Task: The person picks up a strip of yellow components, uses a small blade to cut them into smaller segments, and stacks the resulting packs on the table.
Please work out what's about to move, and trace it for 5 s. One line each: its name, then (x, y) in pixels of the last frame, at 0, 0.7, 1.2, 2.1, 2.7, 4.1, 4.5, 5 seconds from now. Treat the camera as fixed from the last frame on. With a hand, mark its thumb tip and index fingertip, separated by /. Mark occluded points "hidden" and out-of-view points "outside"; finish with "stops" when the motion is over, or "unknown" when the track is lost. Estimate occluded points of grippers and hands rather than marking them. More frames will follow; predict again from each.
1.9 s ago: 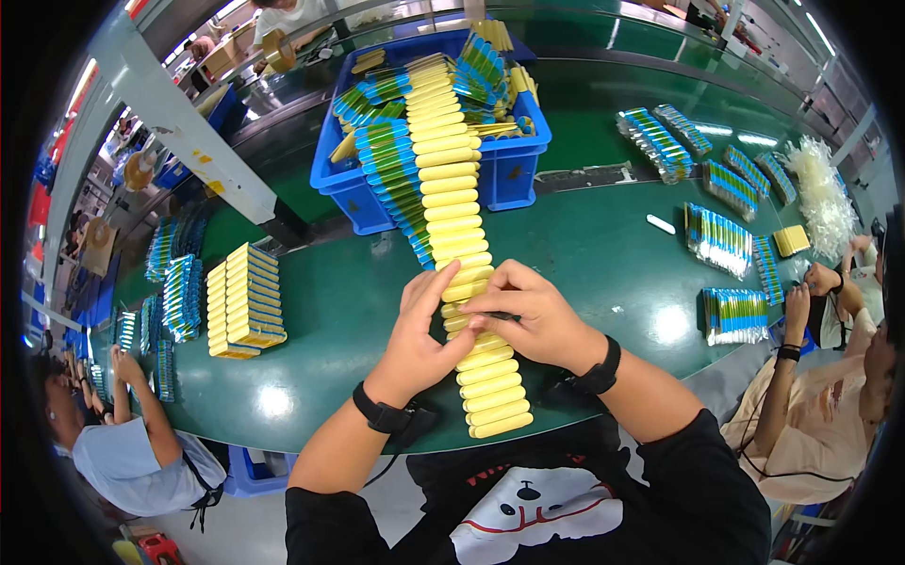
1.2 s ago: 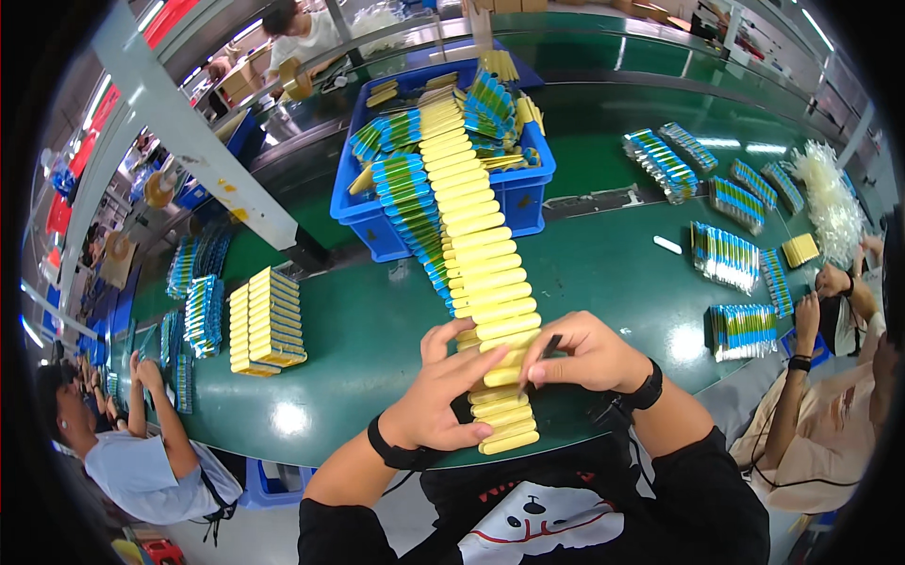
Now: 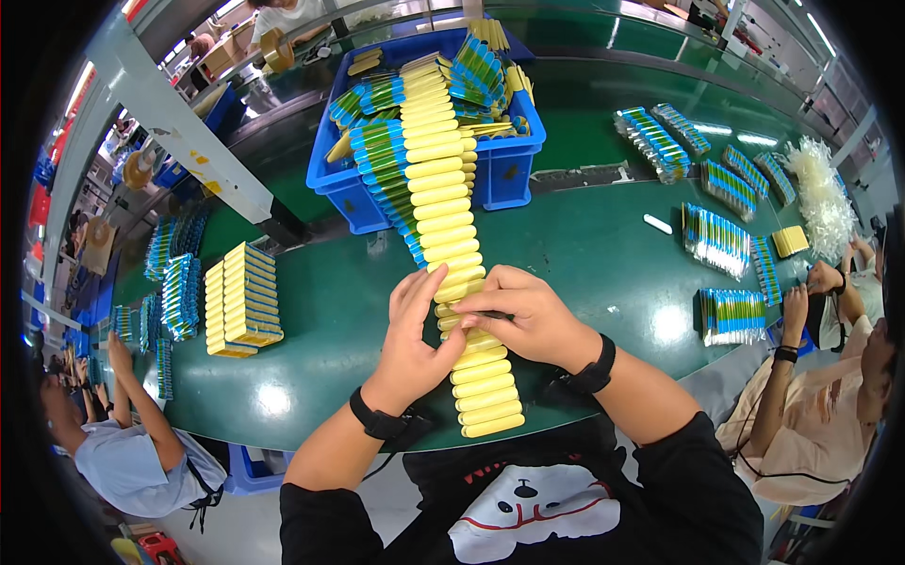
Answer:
small black blade: (481, 315) (538, 267) (540, 350) (358, 285) (346, 267) (327, 313) (484, 387) (518, 410)
long strip of yellow packets with blue-green fronts: (444, 219) (443, 208) (445, 193) stops
tall stack of yellow packet segments: (484, 384) (484, 384) (466, 380) (310, 313) (303, 283) (299, 290) stops
short pack of yellow packets: hidden hidden hidden hidden hidden (312, 320) (462, 377) (489, 375)
left hand: (458, 329)/(444, 268) (448, 313)/(434, 261) (460, 443)/(424, 371) (326, 355)/(298, 316) (298, 285)/(264, 271) (299, 312)/(303, 287) (411, 332)/(425, 325) (467, 333)/(456, 330)
right hand: (473, 321)/(460, 307) (530, 261)/(519, 271) (540, 337)/(525, 353) (353, 276)/(348, 288) (347, 251)/(340, 264) (317, 325)/(310, 324) (470, 394)/(470, 403) (509, 422)/(512, 430)

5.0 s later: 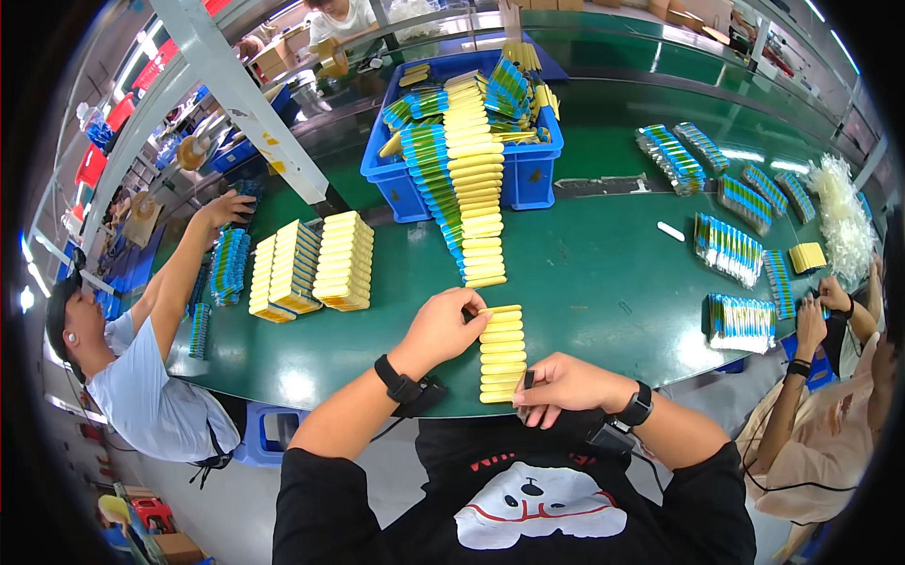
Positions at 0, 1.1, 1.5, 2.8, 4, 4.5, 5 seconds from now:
small black blade: (526, 390) (551, 258) (532, 251) (515, 268) (538, 312) (575, 305) (558, 371)
long strip of yellow packets with blue-green fronts: (478, 191) (478, 191) (470, 183) (476, 186) (485, 200) (508, 199) (515, 235)
left hand: (486, 317)/(477, 314) (441, 258)/(452, 251) (464, 263)/(458, 242) (477, 259)/(464, 234) (486, 312)/(488, 298) (453, 164)/(447, 124) (427, 210)/(419, 177)
right hand: (516, 400)/(518, 409) (547, 249)/(536, 260) (534, 239)/(520, 242) (504, 270)/(500, 275) (529, 326)/(523, 325) (564, 324)/(558, 324) (554, 407)/(547, 403)

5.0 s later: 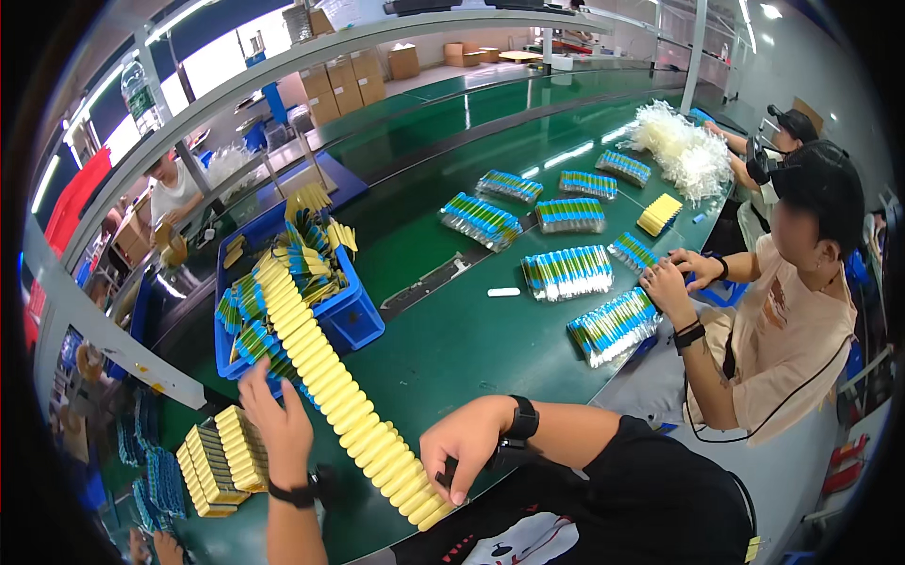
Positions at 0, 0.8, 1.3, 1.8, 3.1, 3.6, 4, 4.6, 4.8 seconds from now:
small black blade: (447, 473) (443, 483) (444, 476) (403, 422) (405, 392) (398, 386) (411, 365) (395, 389) (411, 400)
long strip of yellow packets with blue-green fronts: (339, 395) (369, 426) (370, 415) (367, 409) (357, 394) (357, 392) (373, 417) (373, 421) (364, 419)
left hand: (284, 385)/(265, 359) (385, 455)/(353, 405) (395, 453)/(353, 399) (400, 461)/(355, 402) (403, 461)/(353, 399) (398, 457)/(352, 399) (382, 460)/(372, 439) (401, 477)/(393, 426) (368, 463)/(365, 412)
right hand: (459, 503)/(455, 500) (451, 503)/(456, 502) (450, 496)/(458, 493) (397, 433)/(394, 436) (397, 404)/(393, 402) (389, 392)/(383, 392) (410, 367)/(398, 370) (390, 394)/(383, 395) (407, 412)/(404, 415)

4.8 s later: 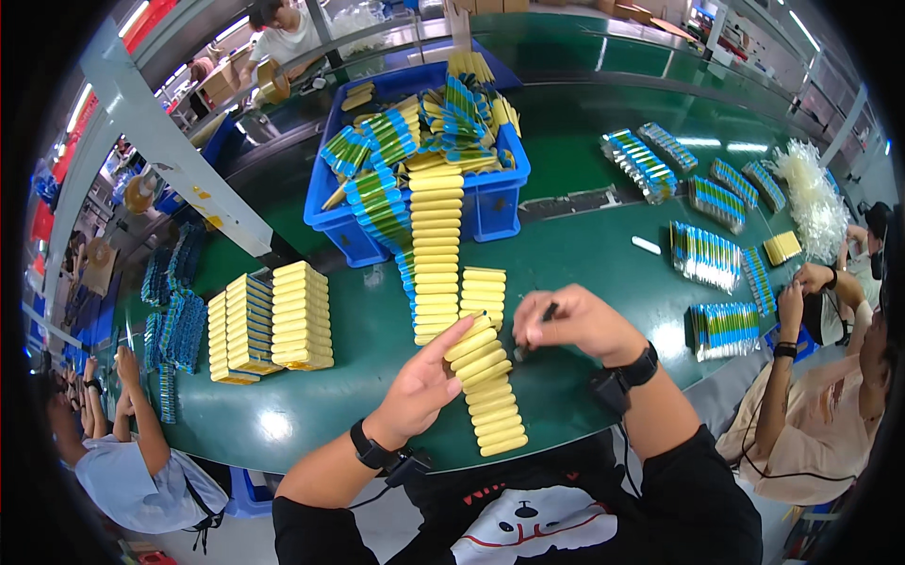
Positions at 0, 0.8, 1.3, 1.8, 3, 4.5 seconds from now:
small black blade: (539, 323) (522, 365) (503, 382) (528, 436) (514, 342) (513, 416)
long strip of yellow packets with blue-green fronts: (479, 328) (485, 325) (490, 340) (473, 375) (467, 323) (485, 385)
left hand: (466, 382)/(475, 319) (472, 417)/(493, 350) (454, 416)/(463, 332) (435, 380)/(435, 293) (476, 377)/(481, 289) (480, 368)/(493, 351)
right hand: (530, 336)/(523, 338) (507, 383)/(497, 374) (494, 409)/(484, 406) (532, 469)/(525, 467) (500, 355)/(489, 345) (511, 441)/(514, 444)

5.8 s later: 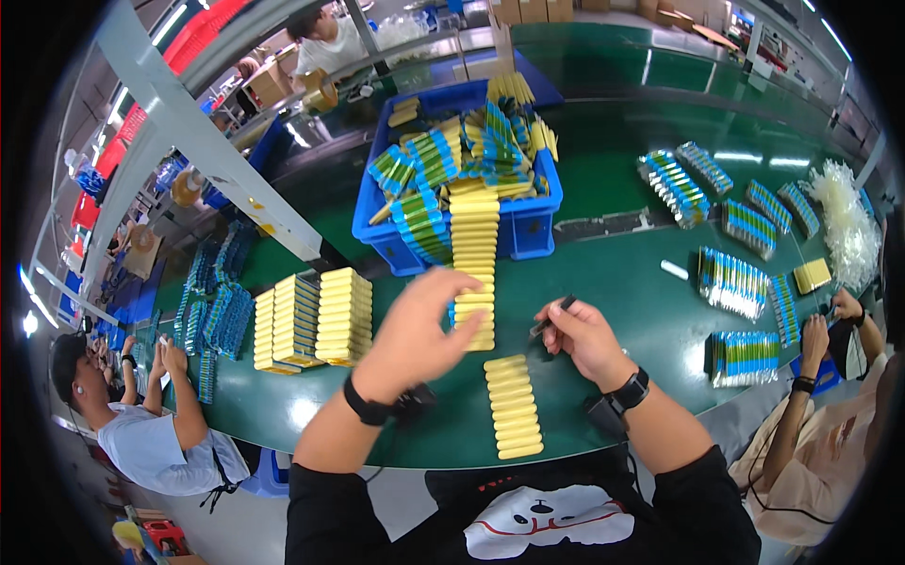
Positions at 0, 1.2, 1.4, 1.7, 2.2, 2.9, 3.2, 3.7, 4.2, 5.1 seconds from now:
small black blade: (553, 315) (535, 327) (530, 328) (536, 359) (513, 404) (497, 447) hidden (568, 292) (588, 317) (603, 344)
short pack of yellow packets: (512, 407) (512, 407) (512, 407) (512, 407) (512, 407) (516, 416) (532, 398) (511, 402) (521, 418) (487, 412)
long strip of yellow packets with blue-green fronts: hidden (381, 74) (381, 99) (441, 190) (465, 281) (142, 259) (202, 483) (429, 305) (465, 294) (474, 285)
left hand: (477, 311)/(475, 285) (330, 49)/(329, 43) (337, 63)/(339, 62) (398, 239)/(401, 228) (476, 362)/(481, 342) (499, 401)/(536, 390) (514, 421)/(511, 385) (506, 424)/(473, 400) (527, 416)/(534, 377) (481, 406)/(497, 375)
right hand: (553, 305)/(539, 317) (520, 332)/(517, 341) (519, 332)/(516, 342) (530, 354)/(518, 366) (504, 416)/(500, 415) unknown

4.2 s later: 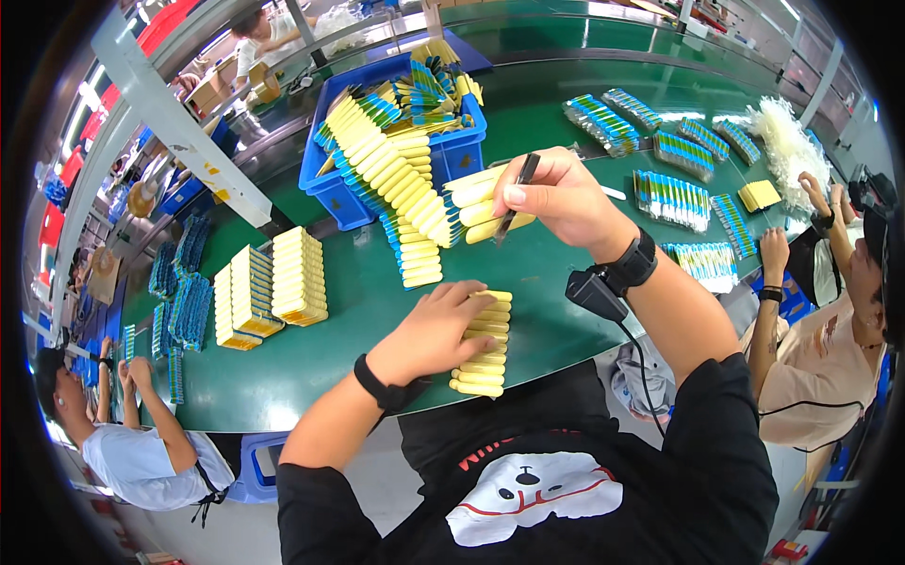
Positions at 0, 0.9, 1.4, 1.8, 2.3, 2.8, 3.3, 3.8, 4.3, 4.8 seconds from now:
small black blade: (516, 195) (543, 236) (526, 286) (524, 304) (518, 311) (518, 313) (512, 305) (512, 304) (521, 290) (527, 266)
short pack of yellow packets: (482, 343) (448, 346) (435, 349) (435, 349) (435, 349) (435, 349) (435, 349) (435, 349) (435, 348) (468, 344)
long strip of yellow packets with blue-green fronts: (400, 186) (411, 197) (421, 210) (425, 213) (430, 215) (427, 216) (425, 214) (421, 210) (426, 216) (421, 204)
left hand: (488, 344)/(489, 303) (442, 345)/(453, 310) (391, 320)/(369, 289) (324, 320)/(266, 304) (321, 321)/(290, 314) (264, 345)/(250, 345) (195, 315)/(227, 301) (200, 319)/(210, 308) (416, 364)/(440, 342) (438, 349)/(464, 335)
right hand: (509, 193)/(498, 202) (537, 237)/(528, 248) (519, 290)/(520, 297) (520, 317)/(520, 323) (517, 329)/(515, 328) (517, 330)/(513, 329) (508, 322)/(509, 321) (507, 319)/(506, 321) (515, 301)/(511, 308) (523, 274)/(516, 281)

